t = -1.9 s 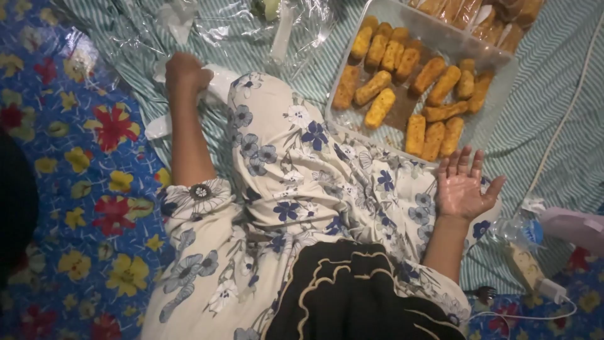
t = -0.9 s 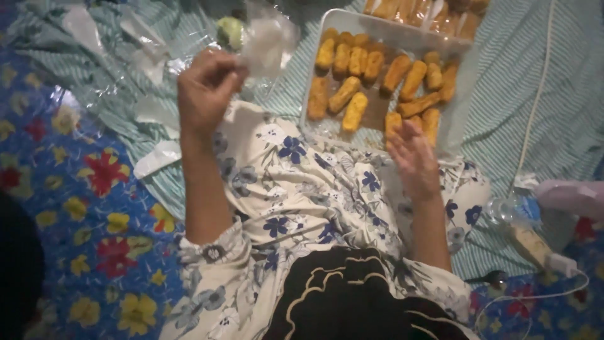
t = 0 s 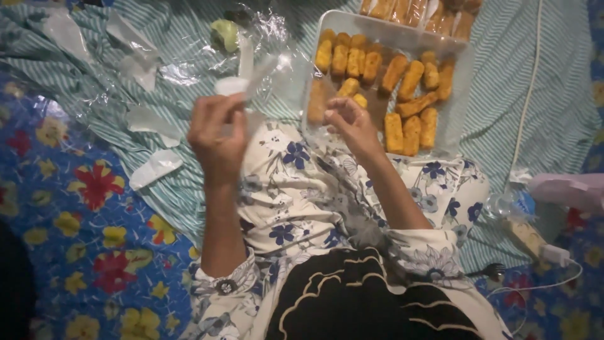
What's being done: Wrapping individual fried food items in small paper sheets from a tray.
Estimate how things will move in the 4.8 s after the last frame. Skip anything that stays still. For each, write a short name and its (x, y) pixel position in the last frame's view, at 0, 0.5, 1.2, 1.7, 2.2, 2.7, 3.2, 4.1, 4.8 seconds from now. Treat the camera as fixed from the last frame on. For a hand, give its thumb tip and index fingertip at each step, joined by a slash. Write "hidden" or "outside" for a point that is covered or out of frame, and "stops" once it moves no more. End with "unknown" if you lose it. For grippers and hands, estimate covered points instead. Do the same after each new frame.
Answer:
white oval paper liner: (261, 77) (304, 88) (374, 132) (400, 103) (380, 109) (375, 116) (379, 116) stops
white oval paper liner: (233, 88) (277, 92) (389, 126) (419, 132) (445, 140) (444, 141) (440, 139) (437, 143) (434, 118)
left hand: (240, 107)/(243, 98) (280, 120)/(285, 113) (368, 143)/(356, 110) (378, 94)/(379, 90) (366, 107)/(367, 96) (360, 112)/(361, 98) (359, 108)/(360, 99) (361, 122)/(366, 108) (361, 133)/(358, 88)
right hand: (326, 114)/(330, 103) (330, 91)/(317, 79) (381, 141)/(379, 136) (437, 139)/(432, 130) (462, 145)/(458, 137) (453, 145)/(460, 148) (453, 147)/(454, 139) (459, 150)/(449, 143) (435, 129)/(452, 113)

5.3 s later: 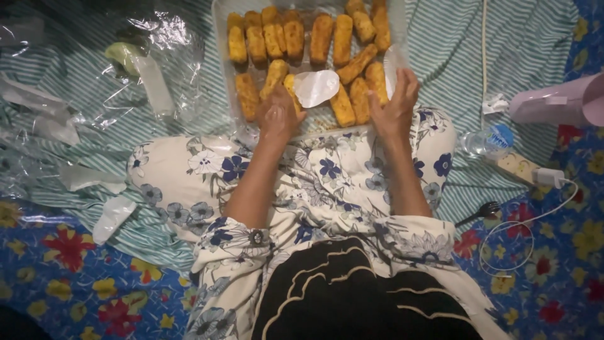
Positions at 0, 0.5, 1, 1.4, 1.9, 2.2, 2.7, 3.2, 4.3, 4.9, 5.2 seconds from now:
white oval paper liner: (315, 88) (315, 88) (314, 89) (314, 89) (301, 95) (283, 97) (255, 80) (256, 78) (303, 87) (305, 94) (313, 92)
yellow breaded fried stick: (293, 93) (293, 93) (293, 93) (293, 93) (293, 93) (293, 93) (293, 93) (288, 109) (343, 86) (348, 103) (336, 105)
left hand: (307, 117)/(280, 86) (308, 111)/(283, 85) (287, 80)/(276, 71) (286, 73)/(275, 67) (271, 62)/(294, 70) (283, 82)/(282, 72) (244, 74)/(235, 56) (245, 70)/(235, 52) (305, 97)/(303, 67) (289, 80)/(300, 60) (302, 81)/(313, 59)
right hand: (368, 91)/(395, 66) (325, 111)/(328, 97) (327, 110)/(321, 97) (317, 105)/(317, 104) (321, 96)/(311, 99) (304, 97)/(295, 84) (288, 89)/(288, 97) (297, 100)/(270, 95) (352, 95)/(351, 76) (356, 113)/(360, 96) (341, 118)/(344, 100)

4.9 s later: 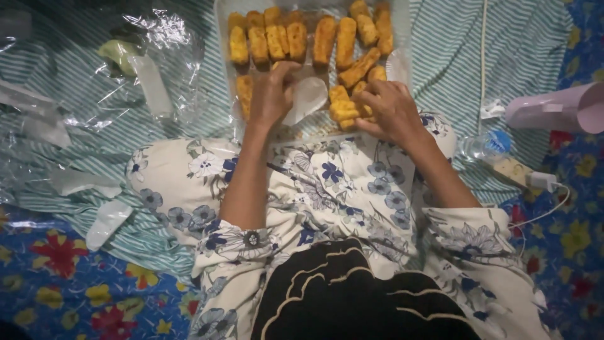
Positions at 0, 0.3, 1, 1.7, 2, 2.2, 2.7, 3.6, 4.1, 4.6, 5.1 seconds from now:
white oval paper liner: (304, 100) (312, 99) (295, 98) (306, 96) (307, 100) (305, 99) (306, 103) (291, 115) stops
yellow breaded fried stick: (347, 110) (336, 113) (299, 105) (306, 101) (307, 103) (307, 102) (307, 103) (292, 114) stops
small clear plastic bag: hidden hidden hidden hidden hidden hidden hidden (164, 96) (76, 125) (91, 113) (93, 119)
left hand: (288, 86)/(299, 66) (301, 87)/(313, 66) (293, 109)/(291, 95) (281, 103)/(292, 78) (283, 104)/(290, 96) (287, 89)/(285, 73) (306, 93)/(300, 99) (183, 120)/(186, 114) (60, 141)/(54, 142) (161, 120)/(153, 119) (201, 101)/(197, 95)
right hand: (355, 120)/(360, 103) (340, 126)/(344, 108) (308, 111)/(305, 99) (319, 109)/(321, 82) (322, 112)/(321, 90) (320, 112)/(321, 93) (334, 104)/(331, 86) (358, 114)/(358, 107) stops

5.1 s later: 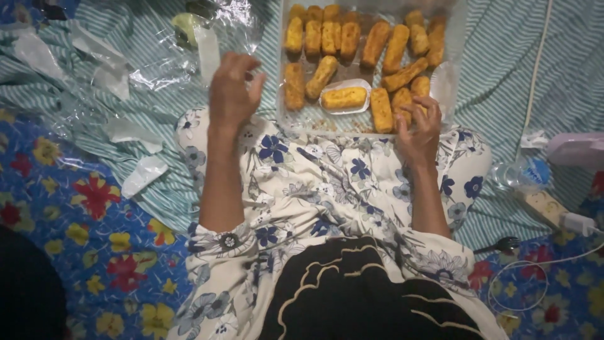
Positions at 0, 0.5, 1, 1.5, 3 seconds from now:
small clear plastic bag: (166, 74) (166, 74) (166, 74) (163, 73) (342, 123)
left hand: (261, 74)/(259, 67) (272, 79)/(266, 47) (188, 79)/(160, 78) (184, 77)/(169, 79) (342, 107)/(330, 99)
right hand: (402, 114)/(402, 108) (403, 117)/(401, 110) (398, 118)/(401, 110) (401, 122)/(402, 115) (386, 111)/(361, 100)

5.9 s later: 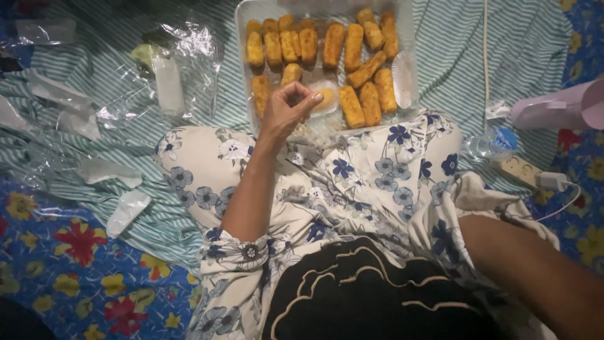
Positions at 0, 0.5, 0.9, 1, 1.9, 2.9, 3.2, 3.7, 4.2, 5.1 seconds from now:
small clear plastic bag: (324, 123) (324, 121) (324, 124) (323, 124) (326, 133) (319, 125) (320, 133) (319, 144) (324, 141) (342, 111)
left hand: (322, 97)/(313, 99) (322, 96)/(313, 98) (321, 96)/(311, 100) (319, 97)/(309, 104) (332, 121)/(319, 113) (311, 108)/(315, 103) (312, 117)/(318, 119) (316, 133)/(315, 141) (314, 151)/(324, 145) (317, 120)/(321, 93)

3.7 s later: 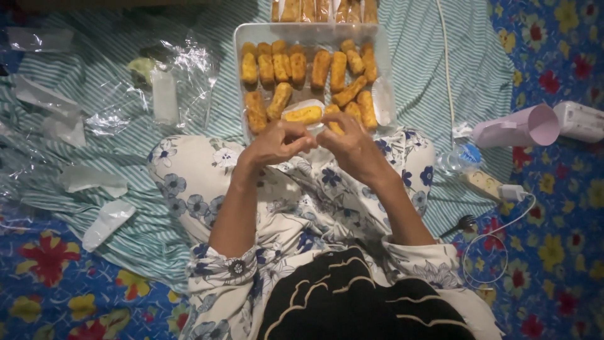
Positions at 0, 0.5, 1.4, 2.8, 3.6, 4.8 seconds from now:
small clear plastic bag: (316, 151) (319, 149) (335, 123) (347, 116) (363, 113) (355, 124)
left hand: (313, 141)/(311, 148) (309, 159)/(319, 154) (313, 129)/(317, 105) (309, 129)/(313, 99) (338, 141)/(341, 126) (337, 138)/(343, 126)
right hand: (323, 144)/(322, 144) (323, 145)/(324, 134) (363, 113)/(364, 112) (368, 128)/(379, 94) (364, 104)/(352, 91) (371, 108)/(359, 104)

